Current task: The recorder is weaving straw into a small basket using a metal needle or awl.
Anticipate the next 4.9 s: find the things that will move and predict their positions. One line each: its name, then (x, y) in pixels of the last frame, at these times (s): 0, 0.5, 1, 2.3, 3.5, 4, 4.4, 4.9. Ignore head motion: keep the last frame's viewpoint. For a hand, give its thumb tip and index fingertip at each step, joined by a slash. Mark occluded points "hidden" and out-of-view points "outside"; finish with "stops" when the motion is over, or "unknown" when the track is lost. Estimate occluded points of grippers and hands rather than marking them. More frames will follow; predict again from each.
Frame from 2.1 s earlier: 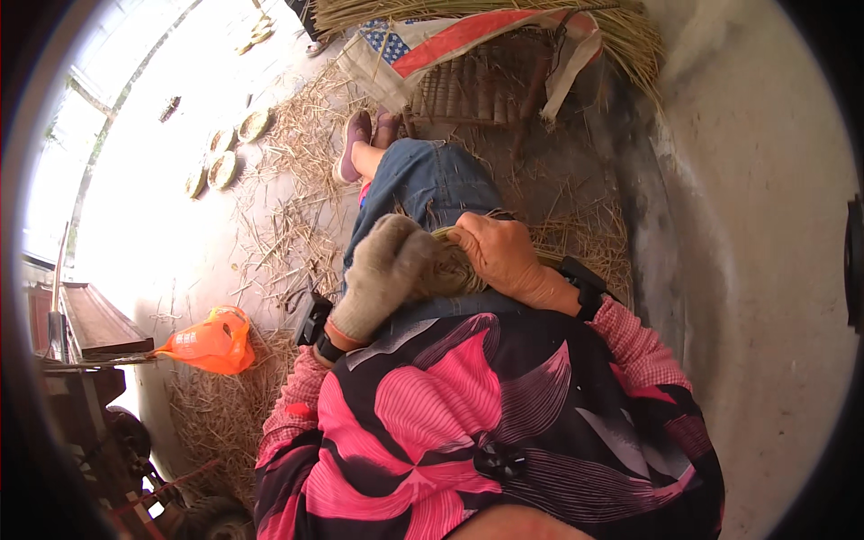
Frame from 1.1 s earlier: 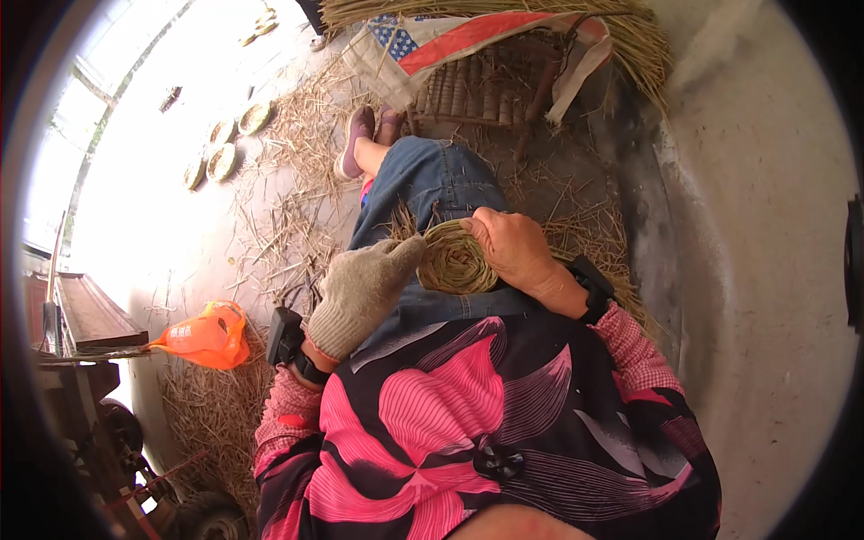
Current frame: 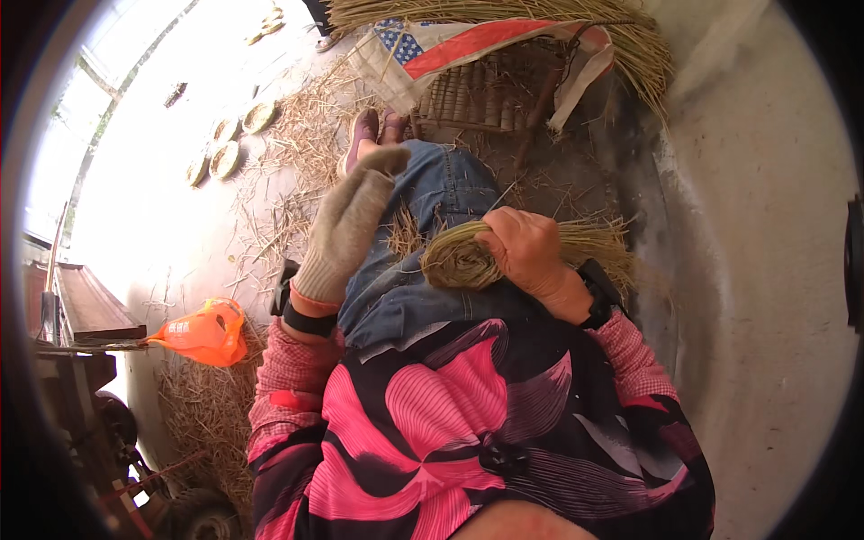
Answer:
coiled straw basket with loose straw ends: (460, 258) (461, 263) (452, 261) (458, 270) (454, 253) (461, 255) (459, 264) (462, 280)
metal needle: (502, 197) (490, 203) (488, 201) (433, 239) hidden hidden hidden hidden
left hand: (389, 179)/(400, 157) (446, 254)/(445, 245) (401, 214)/(402, 196) (422, 247)/(416, 245) (378, 222)/(379, 205) (406, 263)/(425, 234) (408, 268)/(421, 245) (485, 229)/(483, 167)
right hand: (472, 236)/(489, 226) (459, 238)/(481, 234) (449, 241)/(479, 231) (450, 239)/(481, 246) (466, 218)/(482, 223) (467, 220)/(488, 224) (457, 229)/(480, 231) (467, 252)/(471, 243)

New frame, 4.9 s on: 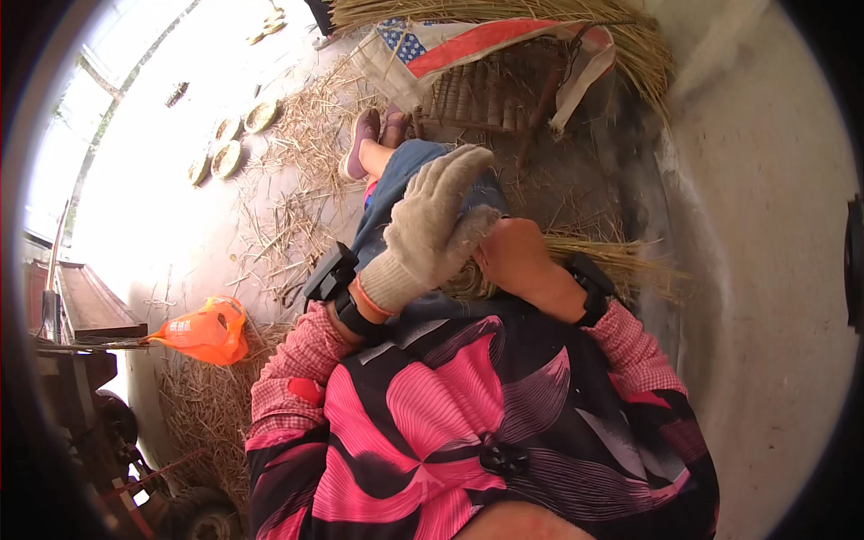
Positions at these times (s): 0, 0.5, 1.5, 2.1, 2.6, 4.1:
coiled straw basket with loose straw ends: (466, 277) (451, 268) (452, 268) (451, 275) (457, 266) (433, 264)
metal needle: hidden (467, 203) hidden (419, 193) (448, 226) hidden
left hand: (489, 225)/(488, 163) (435, 197)/(447, 199) (418, 182)/(422, 162) (424, 265)/(439, 240) (434, 255)/(421, 245) (356, 141)/(367, 142)
right hand: (471, 249)/(475, 240) (452, 249)/(470, 236) (439, 250)/(475, 244) (453, 248)/(470, 255) (458, 245)/(476, 231) (439, 250)/(461, 247)

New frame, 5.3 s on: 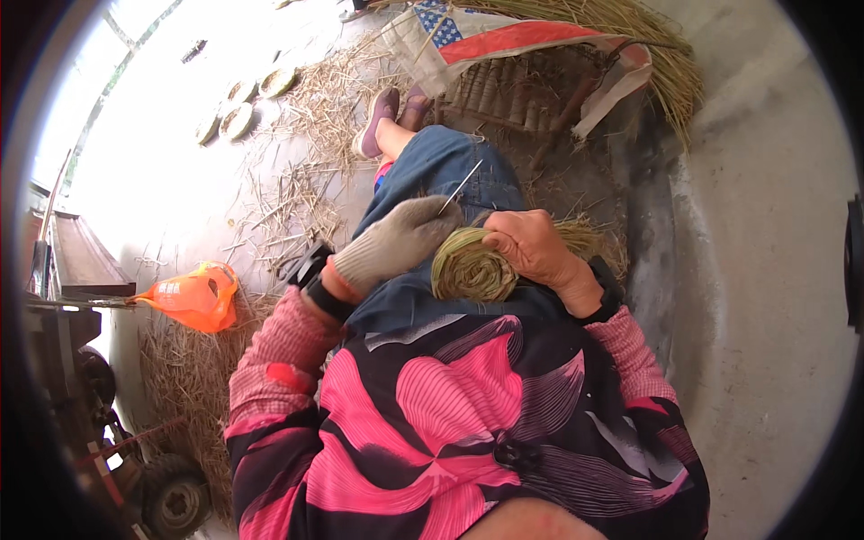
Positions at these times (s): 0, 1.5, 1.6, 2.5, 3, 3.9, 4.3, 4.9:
coiled straw basket with loose straw ends: (473, 266) (485, 262) (489, 259) (490, 261) (487, 265) (484, 262) (469, 273) (473, 264)
metal needle: (462, 185) (407, 177) (408, 174) (416, 165) (407, 173) (410, 165) (477, 76) (404, 119)
left hand: (455, 230)/(460, 221) (413, 112)/(438, 115) (406, 114)/(433, 121) (386, 134)/(396, 144) (384, 135)/(396, 137) (397, 127)/(407, 134) (465, 108)/(475, 104) (409, 122)/(417, 126)
right hand: (484, 236)/(494, 230) (498, 248)/(508, 242) (507, 244)/(514, 238) (513, 236)/(516, 233) (505, 238)/(511, 238) (502, 236)/(508, 234) (472, 244)/(486, 242) (486, 240)/(502, 246)

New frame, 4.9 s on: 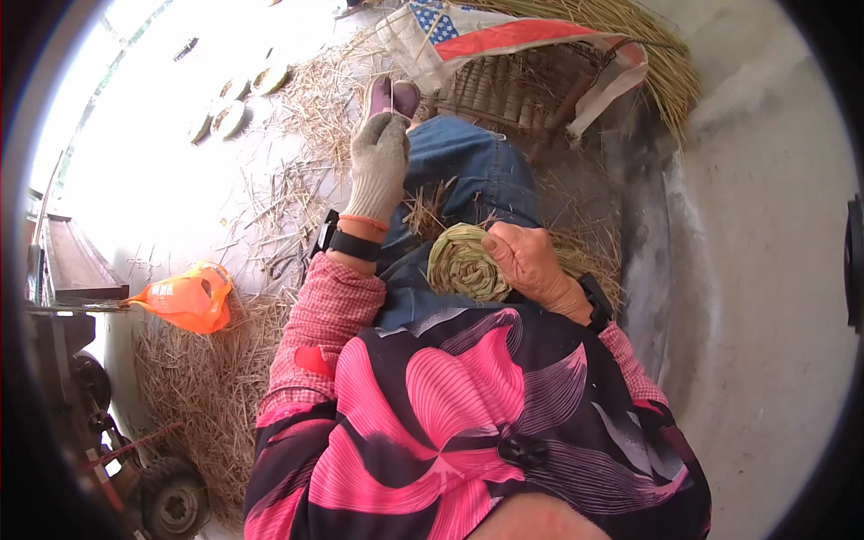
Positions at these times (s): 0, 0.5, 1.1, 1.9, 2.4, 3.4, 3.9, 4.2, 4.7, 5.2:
coiled straw basket with loose straw ends: (468, 263) (477, 247) (482, 247) (477, 274) (480, 254) stops
metal needle: (398, 115) (451, 176) hidden hidden hidden hidden hidden hidden hidden hidden
left hand: (403, 118)/(412, 122) (423, 205)/(431, 194) (438, 256)/(438, 247) (495, 203)/(498, 174) (408, 184)/(424, 178) (426, 238)/(443, 220) (411, 220)/(433, 198) (414, 220)/(436, 200) (410, 222)/(432, 199) (435, 233)/(446, 213)
right hand: (482, 239)/(497, 245) (496, 214)/(507, 225) (495, 210)/(509, 224) (475, 232)/(486, 230) (490, 237)/(510, 229) (483, 226)/(499, 223) stops

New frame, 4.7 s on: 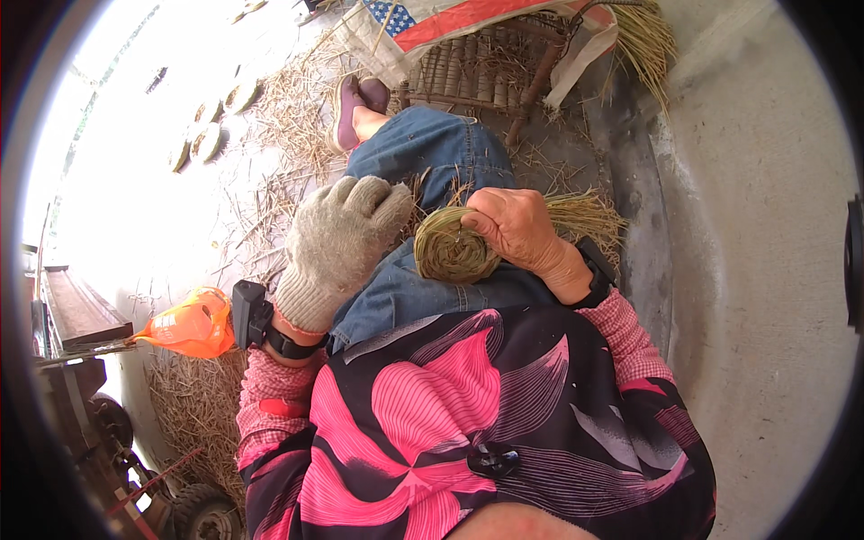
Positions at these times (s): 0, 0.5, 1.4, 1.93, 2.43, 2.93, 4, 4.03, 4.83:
coiled straw basket with loose straw ends: (455, 245) (456, 246) (461, 248) (465, 238) (443, 263) (444, 264) (461, 263) (461, 263) (466, 257)
metal needle: hidden hidden hidden hidden (418, 146) hidden (455, 176) (462, 182) (464, 190)
left hand: (384, 222)/(402, 196) (412, 230)/(419, 208) (427, 239)/(441, 212) (375, 218)/(380, 184) (439, 200)/(433, 182) (332, 128)/(349, 128) (442, 213)/(462, 181) (446, 214)/(466, 185) (448, 210)/(449, 216)

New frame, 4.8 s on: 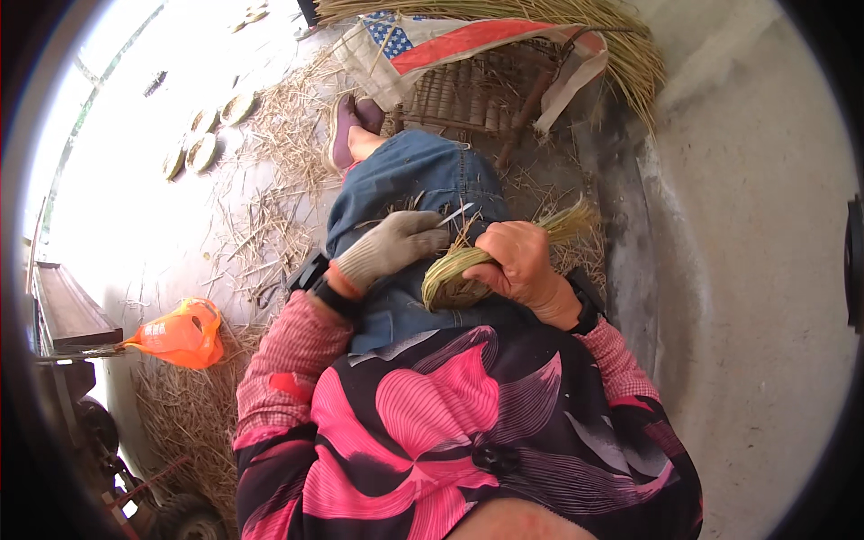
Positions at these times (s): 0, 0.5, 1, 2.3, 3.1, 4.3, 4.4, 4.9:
coiled straw basket with loose straw ends: (458, 278) (451, 276) (446, 288) (439, 290) (471, 234) (452, 261) (457, 260) (475, 252)
metal needle: (456, 213) (378, 211) (393, 197) (446, 245) hidden hidden hidden hidden
left hand: (440, 233)/(441, 238) (392, 249)/(396, 261) (395, 232)/(398, 241) (430, 257)/(418, 249) (307, 169)/(318, 178) (446, 225)/(442, 201) (448, 242)/(447, 225) (467, 220)/(457, 207)
right hand: (457, 279)/(484, 253) (452, 267)/(453, 223) (444, 276)/(454, 259) (450, 259)/(463, 257) (485, 202)/(498, 209) (466, 226)/(476, 227) (464, 230)/(471, 226) (484, 227)/(478, 206)

